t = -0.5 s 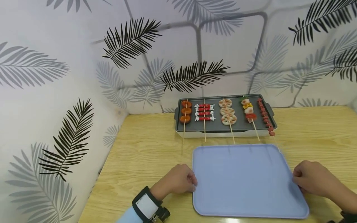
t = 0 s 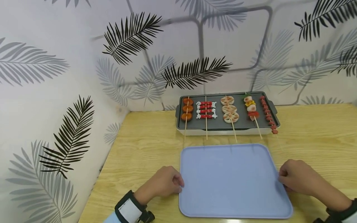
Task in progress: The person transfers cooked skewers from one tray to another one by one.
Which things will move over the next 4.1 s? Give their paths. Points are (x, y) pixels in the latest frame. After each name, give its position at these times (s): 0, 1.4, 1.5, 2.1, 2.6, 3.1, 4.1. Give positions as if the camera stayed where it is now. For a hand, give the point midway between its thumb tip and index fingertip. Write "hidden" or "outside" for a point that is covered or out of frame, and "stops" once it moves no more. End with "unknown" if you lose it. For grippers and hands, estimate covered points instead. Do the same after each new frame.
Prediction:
skewer of small red meat pieces: (269, 116) (268, 116) (268, 116) (279, 156) (269, 172) (268, 172) (265, 171)
left hand: (182, 183) (180, 174) stops
right hand: (274, 176) (268, 138) (269, 138) (284, 186) (276, 202) (272, 202) (266, 157)

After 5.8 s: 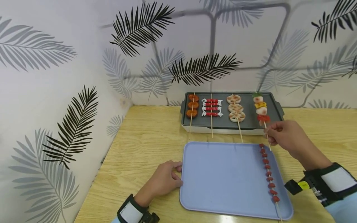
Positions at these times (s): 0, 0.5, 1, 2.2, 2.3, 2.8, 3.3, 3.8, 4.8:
mixed vegetable skewer: (262, 111) (262, 138) (258, 160) (255, 170) stops
lotus root slice skewer: (236, 108) (236, 108) (236, 108) (236, 108) (236, 108) (236, 108) (236, 108) (235, 108) (237, 141)
right hand: (260, 130) (259, 162) (257, 184) (255, 190) (255, 190) (251, 143) (236, 133) (233, 131) (237, 173)

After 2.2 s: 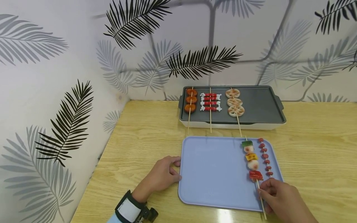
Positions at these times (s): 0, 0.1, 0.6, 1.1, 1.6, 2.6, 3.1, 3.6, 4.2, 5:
lotus root slice skewer: (235, 102) (235, 102) (235, 102) (235, 102) (234, 104) (237, 137) (234, 153) (236, 159) stops
right hand: (253, 185) (253, 185) (250, 138) (235, 128) (232, 127) (236, 169) (237, 183) (237, 188) (234, 186) unknown

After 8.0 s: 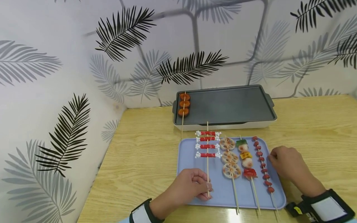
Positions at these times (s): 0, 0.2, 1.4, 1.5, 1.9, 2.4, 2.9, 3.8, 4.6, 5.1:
red and white sausage skewer: (208, 144) (208, 152) (208, 157) stops
skewer of three brown rounds: (185, 104) (185, 104) (185, 104) (185, 104) (185, 104) (185, 104) (184, 104) (175, 125) (187, 153) (189, 155)
left hand: (209, 178) (210, 185) (211, 190) (211, 190) (200, 174) (183, 126) (184, 125) (180, 158) (187, 184) (188, 185)

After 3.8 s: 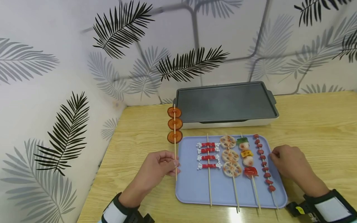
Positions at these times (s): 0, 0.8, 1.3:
skewer of three brown rounds: (175, 124) (187, 152) (189, 153)
left hand: (180, 157) (187, 183) (188, 183)

